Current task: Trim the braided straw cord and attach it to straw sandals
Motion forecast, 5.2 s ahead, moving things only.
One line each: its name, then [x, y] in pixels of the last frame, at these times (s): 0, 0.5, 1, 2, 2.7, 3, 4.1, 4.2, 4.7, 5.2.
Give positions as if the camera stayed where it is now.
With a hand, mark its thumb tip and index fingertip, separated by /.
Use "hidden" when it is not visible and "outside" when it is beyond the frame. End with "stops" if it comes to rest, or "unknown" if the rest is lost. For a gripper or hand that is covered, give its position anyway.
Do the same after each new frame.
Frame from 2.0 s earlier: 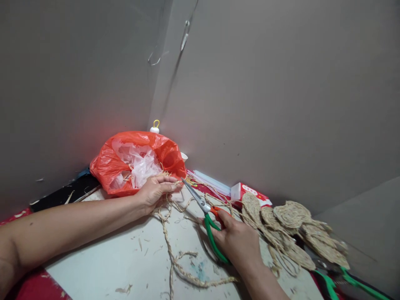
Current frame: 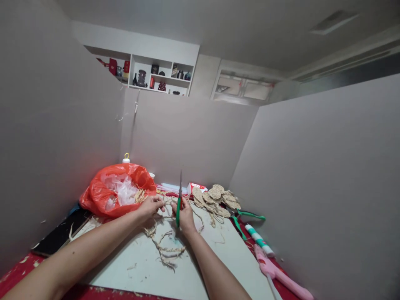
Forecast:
green and orange handled scissors: [179, 200] [199, 200] [190, 198] [192, 197] [186, 198] [193, 208] [188, 228] [189, 228] [189, 227] [198, 215]
braided straw cord: [159, 243] [161, 239] [163, 241] [167, 241] [160, 239] [160, 240] [162, 240] [162, 241] [162, 241] [175, 242]
left hand: [168, 201]/[163, 206] [163, 200]/[158, 206] [169, 211]/[170, 201] [175, 215]/[174, 220] [167, 210]/[168, 214] [166, 207]/[164, 213] [168, 210]/[165, 212] [168, 210]/[166, 212] [167, 208]/[167, 211] [180, 222]/[178, 227]
right hand: [171, 203]/[175, 203] [191, 198]/[193, 195] [181, 202]/[184, 201] [184, 203]/[187, 204] [179, 202]/[184, 203] [186, 214]/[192, 217] [186, 234]/[195, 231] [186, 235]/[195, 233] [187, 235]/[195, 236] [185, 222]/[191, 224]

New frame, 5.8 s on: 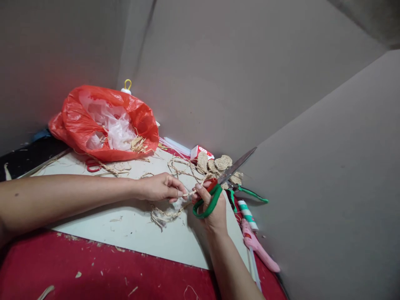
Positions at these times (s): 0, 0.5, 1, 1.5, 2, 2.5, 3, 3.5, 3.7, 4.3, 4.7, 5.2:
green and orange handled scissors: [219, 183] [209, 186] [190, 186] [191, 185] [190, 186] [193, 186] [189, 186] [188, 186] [188, 187] [191, 186] [208, 186] [210, 186]
braided straw cord: [177, 208] [158, 204] [153, 199] [153, 199] [154, 200] [153, 200] [153, 200] [153, 199] [154, 200] [153, 198] [156, 205] [168, 209]
left hand: [183, 197]/[186, 202] [173, 171]/[172, 174] [167, 166]/[169, 166] [171, 167]/[169, 168] [171, 168]/[171, 168] [169, 165]/[170, 166] [168, 167]/[171, 164] [169, 169]/[170, 169] [169, 169]/[170, 167] [169, 166]/[169, 165] [174, 178]/[175, 179] [175, 195]/[177, 196]
right hand: [197, 185]/[204, 187] [196, 187]/[201, 193] [188, 194]/[195, 190] [187, 192]/[196, 190] [186, 193]/[194, 189] [188, 193]/[196, 193] [187, 193]/[195, 191] [184, 193]/[192, 188] [184, 193]/[193, 189] [187, 193]/[193, 192] [192, 188]/[198, 193] [189, 187]/[197, 189]

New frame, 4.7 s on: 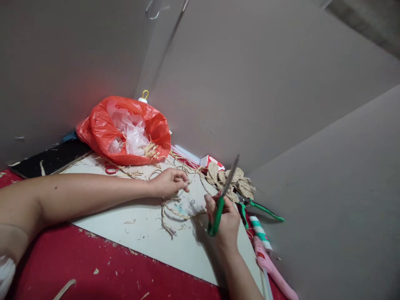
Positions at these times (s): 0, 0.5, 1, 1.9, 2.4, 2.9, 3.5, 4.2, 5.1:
green and orange handled scissors: [222, 197] [224, 196] [236, 198] [256, 203] [236, 197] [234, 198] [220, 193] [200, 192] [199, 194]
braided straw cord: [169, 211] [180, 216] [186, 207] [180, 210] [187, 215] [184, 217] [180, 220] [169, 210] [168, 208]
left hand: [187, 185]/[188, 186] [187, 202]/[189, 204] unknown
right hand: [204, 197]/[210, 203] [202, 196]/[209, 199] [212, 194]/[221, 199] [228, 194]/[236, 201] [213, 195]/[217, 199] [213, 194]/[217, 198] [207, 193]/[214, 201] [199, 202]/[204, 197] [196, 201]/[203, 203]

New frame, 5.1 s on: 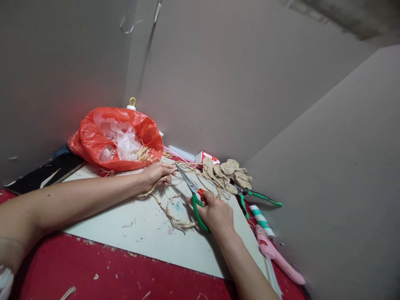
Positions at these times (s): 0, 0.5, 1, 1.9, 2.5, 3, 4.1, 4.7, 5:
green and orange handled scissors: [195, 192] [211, 188] [221, 189] [221, 189] [198, 189] stops
braided straw cord: [164, 208] [179, 217] [178, 214] [172, 217] [161, 204] stops
left hand: [176, 173]/[178, 171] [188, 201]/[196, 200] [197, 210]/[195, 214] [191, 191]/[191, 198] [179, 169]/[178, 173] [181, 168]/[178, 175] [173, 169]/[172, 167] [177, 172]/[176, 169] [177, 172]/[178, 169]
right hand: [192, 198]/[200, 200] [194, 193]/[199, 195] [199, 191]/[207, 192] [202, 190]/[208, 192] [194, 198]/[200, 196] [195, 197]/[202, 195] [195, 199]/[200, 193] [193, 198]/[201, 194] [195, 197]/[204, 194]

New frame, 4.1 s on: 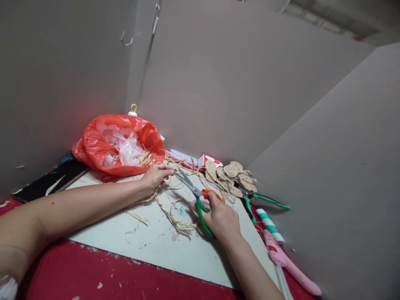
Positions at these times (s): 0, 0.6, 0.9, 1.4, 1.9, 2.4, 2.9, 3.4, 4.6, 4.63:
green and orange handled scissors: [198, 194] [199, 194] [199, 193] [215, 193] [222, 192] [235, 190] [235, 190] [233, 191] [204, 194] [204, 194]
braided straw cord: [163, 208] [164, 211] [165, 211] [164, 215] [178, 218] [184, 217] [185, 217] [181, 218] [159, 206] [159, 206]
left hand: [175, 173]/[174, 171] [179, 176]/[178, 173] [179, 176]/[179, 173] [185, 185]/[187, 181] [196, 208]/[201, 207] [188, 205]/[197, 204] [193, 201]/[194, 204] [192, 206]/[189, 210] [180, 174]/[178, 174] [180, 174]/[179, 174]
right hand: [198, 204]/[204, 197] [197, 202]/[205, 198] [199, 201]/[207, 198] [203, 196]/[208, 201] [201, 197]/[208, 198] [213, 192]/[221, 193] [214, 191]/[221, 194] [210, 193]/[217, 194] [199, 202]/[205, 202] [199, 202]/[206, 202]

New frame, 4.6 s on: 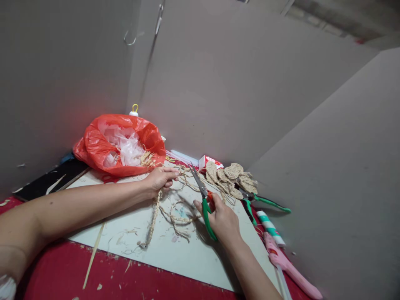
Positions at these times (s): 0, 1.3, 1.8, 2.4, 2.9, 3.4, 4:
green and orange handled scissors: [204, 195] [199, 196] [202, 197] [199, 197] [197, 198] [203, 197] [198, 198]
braided straw cord: [160, 207] [159, 207] [159, 204] [158, 203] [157, 203] [156, 202] [155, 200]

